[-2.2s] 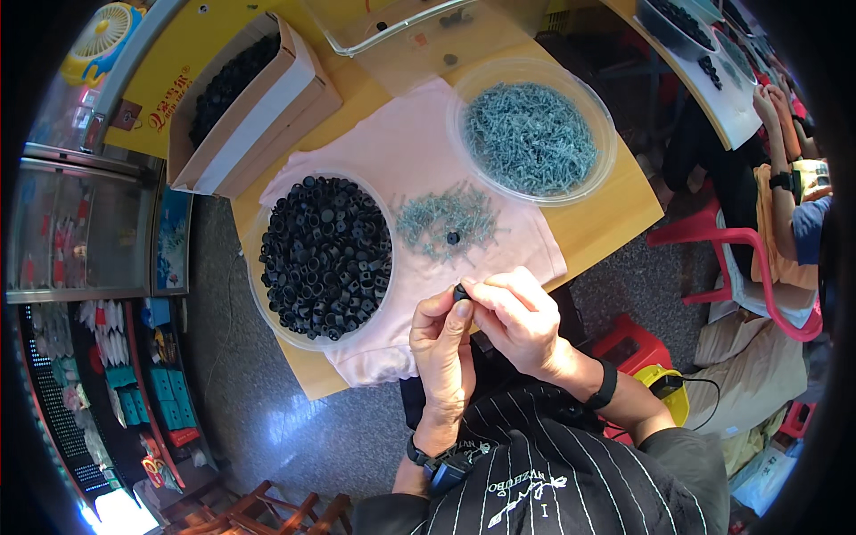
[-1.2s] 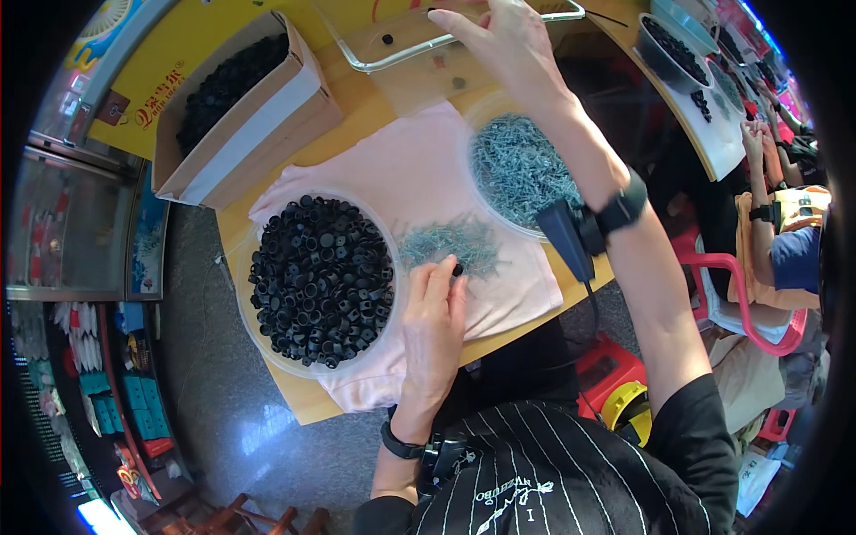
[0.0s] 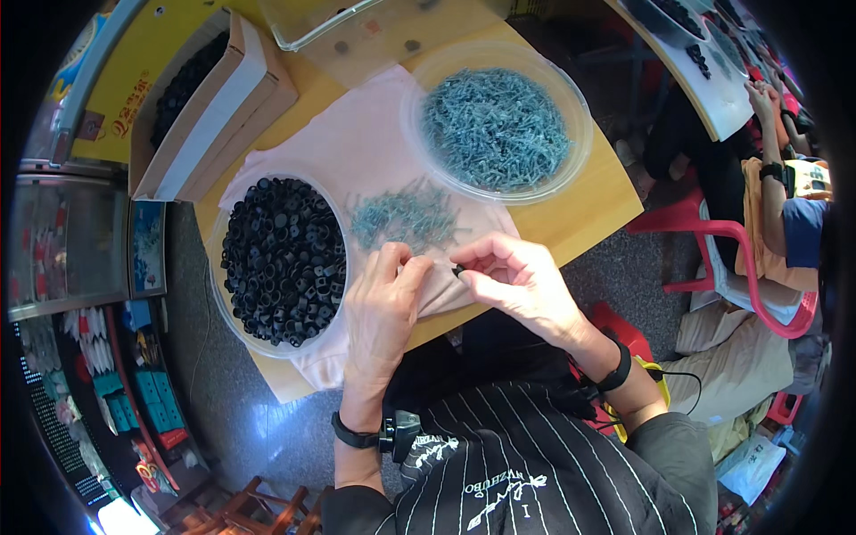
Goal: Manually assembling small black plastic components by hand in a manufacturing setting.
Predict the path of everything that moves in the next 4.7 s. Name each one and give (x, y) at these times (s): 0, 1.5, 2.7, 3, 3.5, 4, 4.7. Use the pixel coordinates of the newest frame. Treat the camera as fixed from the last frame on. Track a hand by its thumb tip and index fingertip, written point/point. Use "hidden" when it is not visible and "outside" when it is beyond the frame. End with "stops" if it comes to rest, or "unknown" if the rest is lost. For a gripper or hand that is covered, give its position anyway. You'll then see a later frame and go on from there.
small black plastic disc: (457, 269) (425, 271) (431, 298) (432, 293) (426, 289) (408, 308) (400, 320)
black plastic cap: hidden hidden (408, 303) (415, 302) (407, 309) (389, 314) (394, 316)
small metal spring: hidden hidden (424, 300) (427, 295) (421, 294) (402, 310) hidden
left hand: (420, 274)/(424, 261) (325, 286)/(314, 263) (420, 316)/(401, 294) (419, 320)/(402, 298) (413, 326)/(395, 301) (389, 328)/(381, 302) (393, 329)/(381, 302)
right hand: (466, 277)/(457, 259) (441, 277)/(432, 262) (440, 310)/(432, 287) (452, 299)/(440, 275) (447, 290)/(432, 275) (429, 315)/(414, 291) (419, 329)/(408, 305)

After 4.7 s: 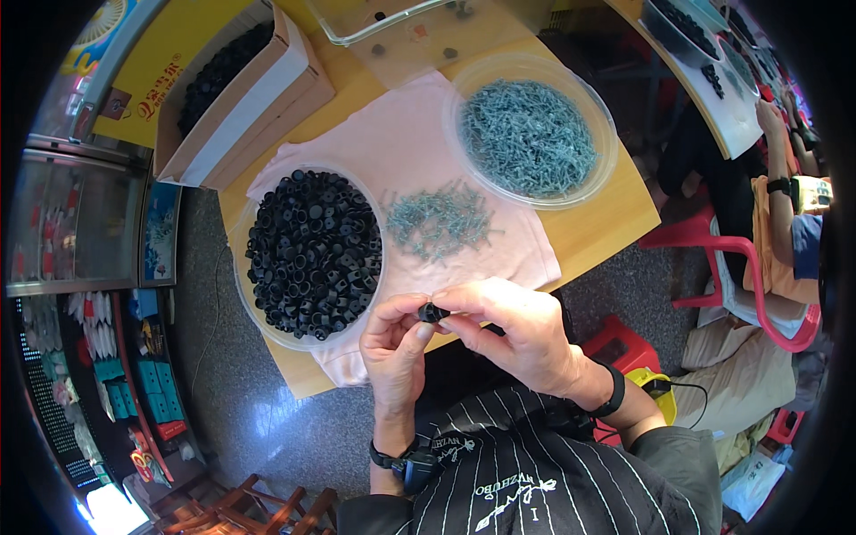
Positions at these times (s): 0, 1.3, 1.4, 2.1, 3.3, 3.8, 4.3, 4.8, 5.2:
small black plastic disc: (441, 313) (455, 295) (455, 295) (459, 300) hidden hidden hidden hidden hidden
black plastic cap: (427, 313) (448, 299) (448, 299) (453, 305) (452, 290) (441, 289) (444, 295) (450, 285) (455, 290)
left hand: (425, 326)/(414, 299) (451, 314)/(436, 289) (451, 315)/(436, 290) (449, 320)/(439, 301) (449, 305)/(440, 296) (438, 306)/(426, 290) (443, 312)/(430, 293) (442, 300)/(435, 289) (447, 305)/(442, 294)
right hand: (454, 325)/(445, 300) (471, 307)/(460, 283) (471, 308)/(459, 284) (470, 308)/(459, 287) (465, 302)/(455, 274) (455, 299)/(446, 269) (468, 305)/(454, 276) (467, 301)/(466, 278) (469, 303)/(462, 282)

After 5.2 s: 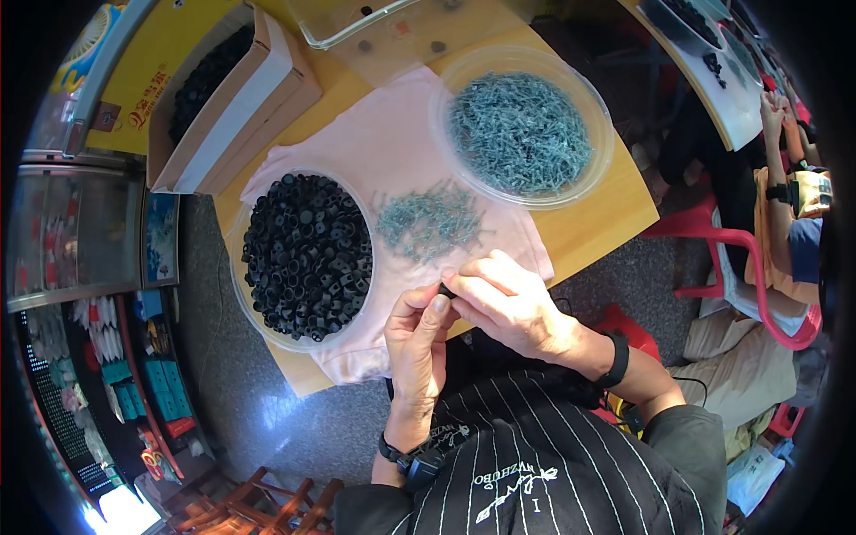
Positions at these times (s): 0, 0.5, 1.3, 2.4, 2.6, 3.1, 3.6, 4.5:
small black plastic disc: hidden hidden hidden hidden hidden (416, 290) (473, 272) (452, 277)
left hand: (438, 304)/(433, 294) (397, 299)/(419, 289) (342, 289)/(336, 277) (352, 263)/(342, 262) (359, 260)/(347, 259) (415, 301)/(407, 281) (437, 270)/(437, 256) (436, 267)/(434, 258)
right hand: (460, 303)/(451, 283) (444, 298)/(436, 267) outside (410, 283)/(397, 272) (416, 287)/(407, 279) (426, 291)/(409, 293) (479, 283)/(471, 264) (472, 292)/(474, 277)

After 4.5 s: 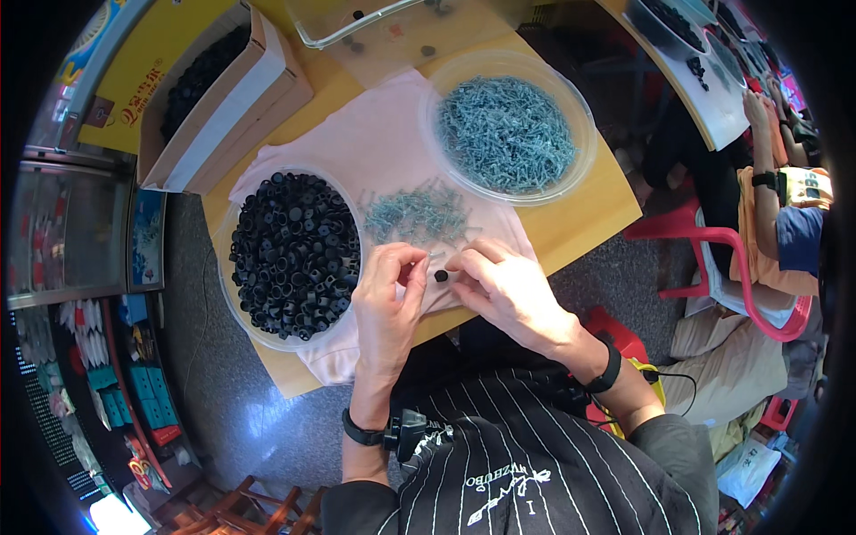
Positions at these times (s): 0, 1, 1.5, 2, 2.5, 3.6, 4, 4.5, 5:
small black plastic disc: (440, 276) (442, 274) (443, 275) (443, 278) (436, 294) (429, 303) (443, 303) (438, 300) (415, 314)
black plastic cap: hidden hidden hidden hidden hidden (385, 296) (417, 296) (413, 310) (397, 316)
left hand: (424, 265)/(422, 257) (433, 285)/(429, 274) (434, 287)/(432, 273) (435, 289)/(432, 273) (429, 312)/(417, 287) (385, 312)/(374, 292) (416, 317)/(407, 285) (409, 326)/(401, 299) (388, 328)/(382, 303)
right hand: (460, 291)/(462, 276) (456, 286)/(455, 271) (455, 287)/(455, 273) (461, 284)/(458, 264) (445, 298)/(437, 285) (437, 317)/(431, 296) (452, 316)/(442, 294) (448, 311)/(438, 289) (424, 328)/(420, 302)

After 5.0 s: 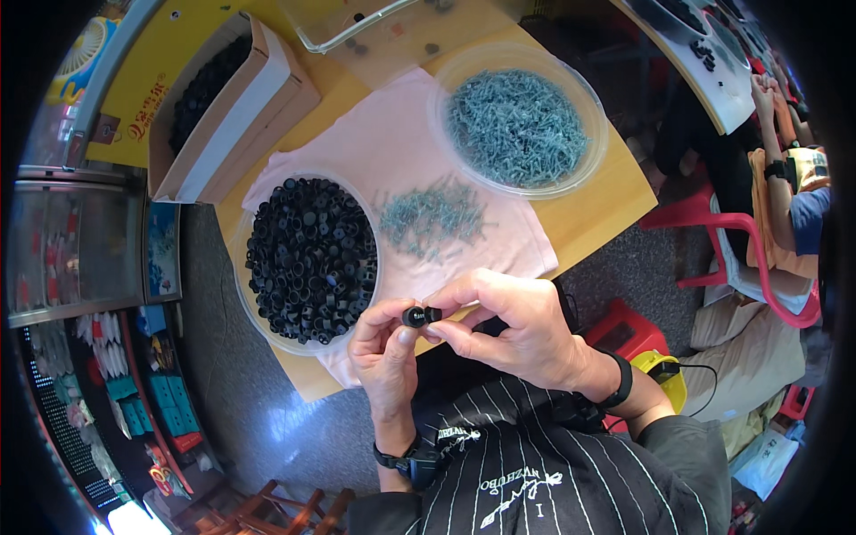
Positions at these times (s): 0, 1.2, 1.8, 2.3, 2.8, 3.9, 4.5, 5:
small black plastic disc: (433, 314) (447, 295) hidden hidden hidden hidden hidden hidden
black plastic cap: (415, 317) (442, 304) (442, 301) (450, 295) (453, 295) (459, 291) (449, 277) (454, 227)
left hand: (407, 330)/(400, 304) (439, 321)/(431, 298) (441, 318)/(432, 294) (450, 316)/(436, 299) (451, 315)/(439, 298) (454, 312)/(445, 295) (443, 299)/(433, 282) (398, 286)/(415, 271)
right hand: (443, 327)/(437, 302) (461, 308)/(450, 285) (465, 310)/(452, 286) (465, 306)/(457, 278) (469, 304)/(458, 277) (475, 300)/(460, 273) (462, 289)/(451, 258) (458, 240)/(445, 210)

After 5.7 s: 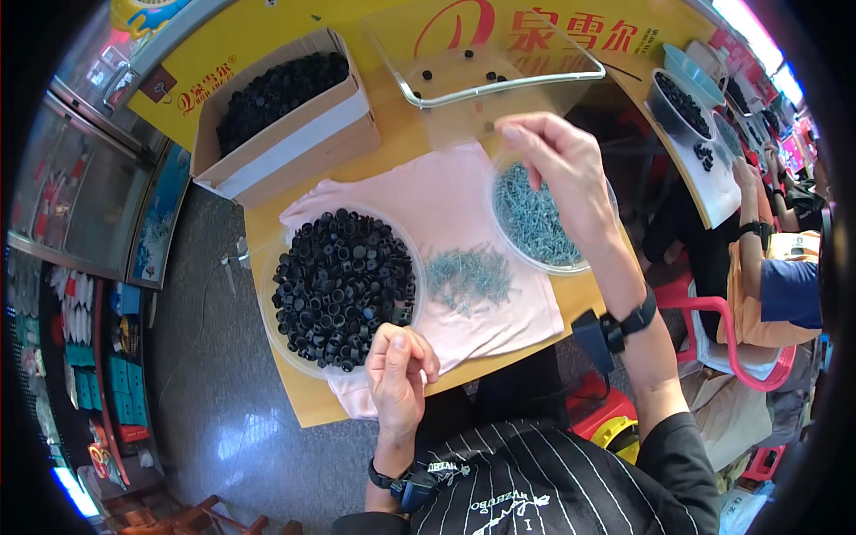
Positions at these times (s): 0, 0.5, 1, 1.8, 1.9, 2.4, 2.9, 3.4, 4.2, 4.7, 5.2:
small black plastic disc: hidden hidden hidden hidden hidden hidden (366, 321) (469, 346) (446, 351) hidden hidden
small black plastic disc with hole: hidden hidden hidden hidden hidden hidden hidden hidden hidden (462, 337) (497, 340)
left hand: (396, 332)/(413, 357) (462, 326)/(477, 382) (472, 332)/(492, 390) (523, 425)/(536, 411) (492, 389)/(501, 376) (385, 324)/(368, 312) (373, 331)/(356, 319) (472, 356)/(471, 336) (373, 323)/(365, 311) (460, 352)/(448, 341) (484, 347)/(485, 339)
right hand: (514, 133)/(506, 128) (598, 271)/(582, 324) (558, 352)/(553, 332) (511, 303)/(504, 297) (509, 300)/(503, 295) (525, 302)/(519, 296) (509, 304)/(504, 297) (486, 317)/(486, 309) (482, 328)/(483, 322) (479, 350)/(478, 334) (505, 349)/(505, 326)

